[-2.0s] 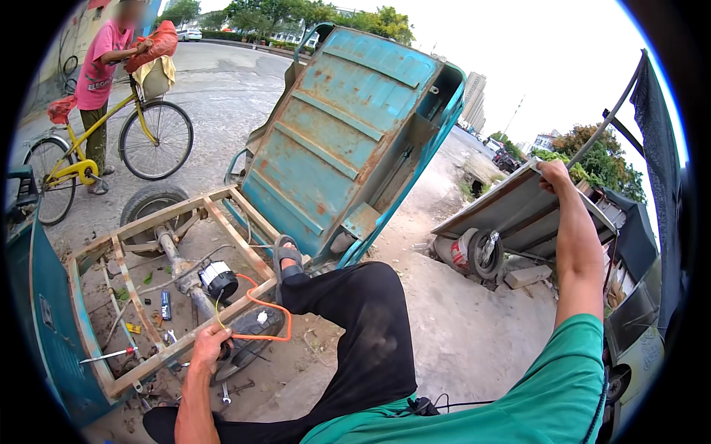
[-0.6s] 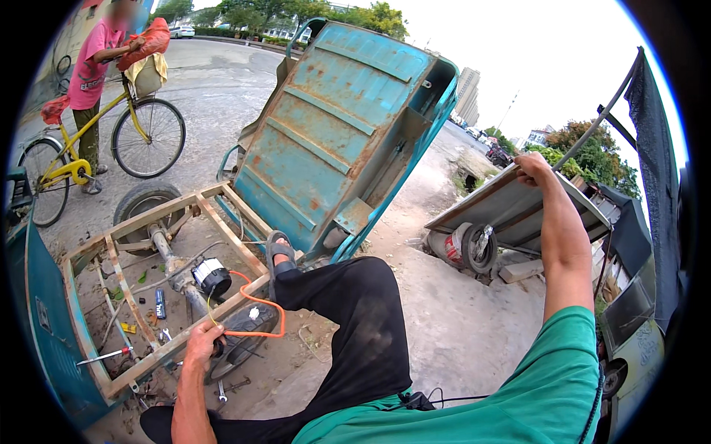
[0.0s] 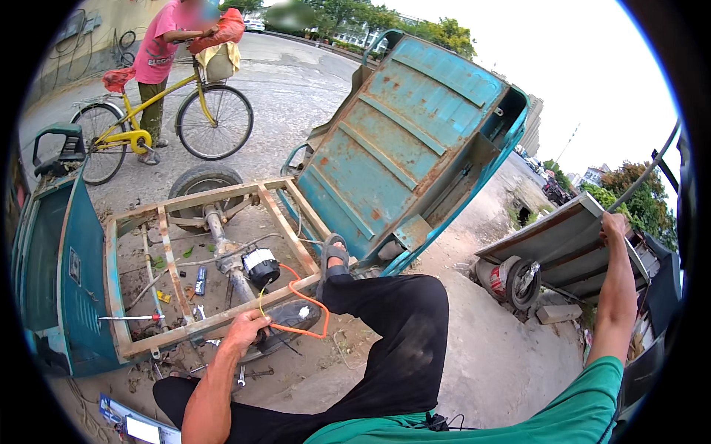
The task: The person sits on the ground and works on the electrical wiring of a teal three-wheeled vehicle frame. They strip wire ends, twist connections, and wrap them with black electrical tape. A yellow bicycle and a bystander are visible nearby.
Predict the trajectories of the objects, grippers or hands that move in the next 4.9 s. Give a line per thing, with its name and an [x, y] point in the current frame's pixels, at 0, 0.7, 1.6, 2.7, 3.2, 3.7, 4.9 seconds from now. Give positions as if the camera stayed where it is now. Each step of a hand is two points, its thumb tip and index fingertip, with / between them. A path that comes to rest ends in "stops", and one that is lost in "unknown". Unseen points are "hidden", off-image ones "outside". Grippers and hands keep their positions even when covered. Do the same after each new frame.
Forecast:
orange cable with yellow and black wire ends: [300, 330] [303, 328] [306, 330] [307, 333] [313, 328] [283, 309] [282, 299]
left hand: [270, 318]/[271, 325] [275, 316]/[276, 324] [275, 317]/[276, 323] [276, 320]/[278, 325] [281, 317]/[283, 324] [267, 305]/[274, 306] [264, 303]/[273, 305]
right hand: [607, 214]/[610, 222] [592, 200]/[596, 211] [602, 202]/[615, 206] unknown

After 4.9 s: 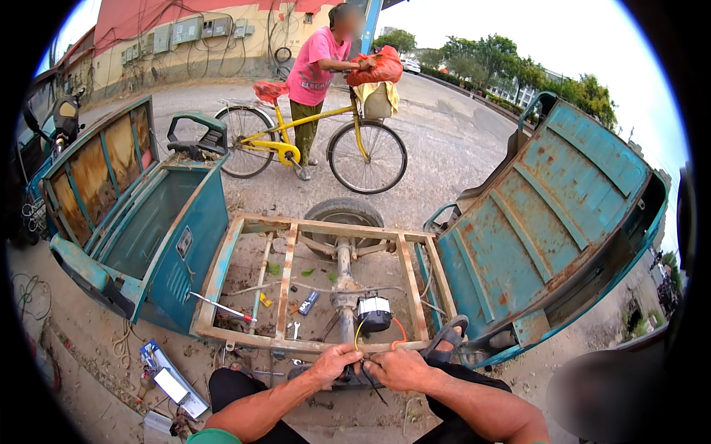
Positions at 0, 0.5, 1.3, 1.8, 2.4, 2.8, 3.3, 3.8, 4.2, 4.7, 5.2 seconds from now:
orange cable with yellow and black wire ends: [378, 357] [386, 376] [398, 374] [396, 375] [396, 377] [400, 377] [391, 373] [375, 375] [384, 377] [391, 388] [389, 394]
left hand: [359, 354]/[366, 358] [350, 346]/[352, 353] [366, 344]/[369, 350] [364, 345]/[367, 350] [363, 348]/[367, 354] [379, 354]/[378, 362] [371, 353]/[373, 361] [367, 362]/[368, 369] [370, 363]/[370, 370] [363, 358]/[365, 365] [358, 376]/[361, 381]
right hand: [368, 367]/[378, 368] [441, 336]/[456, 302] unknown

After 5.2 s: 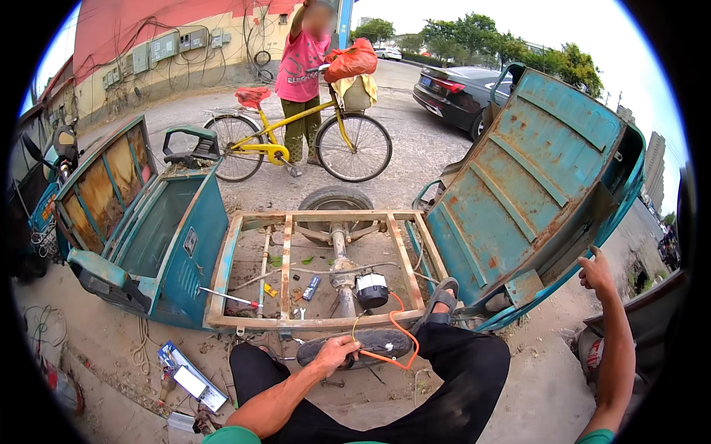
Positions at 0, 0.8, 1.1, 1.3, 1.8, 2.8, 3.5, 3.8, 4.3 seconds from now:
orange cable with yellow and black wire ends: [389, 359] [391, 362] [415, 335] [413, 328] [412, 305] [386, 319] [373, 318] stops
left hand: [358, 344]/[361, 349] [365, 353]/[369, 356] [381, 319]/[384, 324] [389, 311]/[393, 316] [391, 270]/[383, 279] [341, 289]/[339, 296] [326, 288]/[323, 295] stops
right hand: [583, 263]/[592, 248] [381, 335]/[375, 308] [400, 309]/[399, 284] [411, 311]/[410, 287] [428, 324]/[428, 302] [645, 281]/[643, 288] [645, 283]/[647, 284] [647, 285]/[650, 286] [646, 287]/[649, 289]

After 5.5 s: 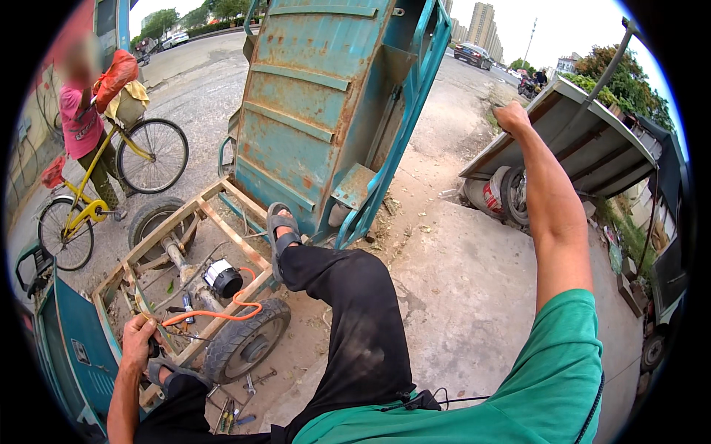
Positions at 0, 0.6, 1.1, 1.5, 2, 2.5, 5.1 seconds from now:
left hand: [152, 318]/[157, 325] [153, 320]/[158, 325] [158, 321]/[164, 324] [156, 322]/[162, 324] [154, 320]/[160, 325] [155, 321]/[161, 325] [168, 324]/[175, 330]
right hand: [500, 113]/[506, 116] [503, 111]/[508, 116] [505, 116]/[511, 118] [507, 114]/[514, 116] [504, 115]/[511, 118] [506, 114]/[514, 112] [536, 115]/[555, 110]

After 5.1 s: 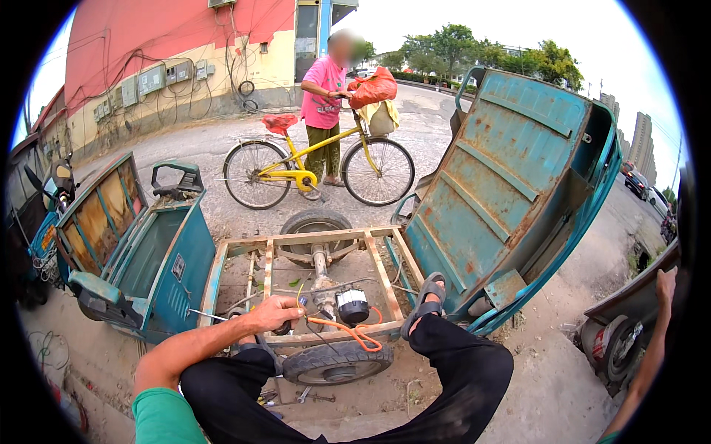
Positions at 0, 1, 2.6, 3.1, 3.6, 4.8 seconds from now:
right hand: [660, 266]/[674, 263] [666, 234]/[676, 241] unknown

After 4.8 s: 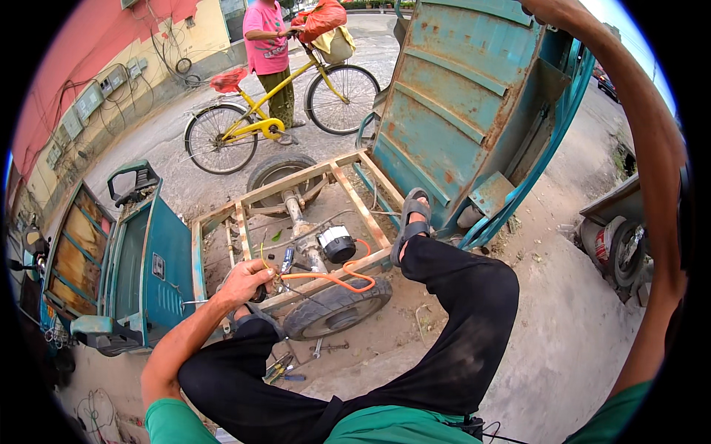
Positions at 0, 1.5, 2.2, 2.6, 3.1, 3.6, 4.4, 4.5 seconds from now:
orange cable with yellow and black wire ends: [329, 276] [329, 277] [338, 288] [338, 284] [340, 283] [345, 272] [328, 253] [329, 251]
left hand: [272, 269]/[277, 274] [279, 269]/[285, 274] [304, 283]/[305, 286] [304, 282]/[307, 285] [303, 278]/[307, 280] [311, 271]/[315, 274] [313, 245]/[316, 252] [315, 241]/[317, 246]
right hand: [514, 18]/[507, 1] [385, 268]/[380, 223] [266, 163]/[263, 100] [326, 193]/[322, 124] [485, 68]/[501, 58] [335, 277]/[341, 264] [318, 264]/[332, 256] [319, 260]/[336, 255]

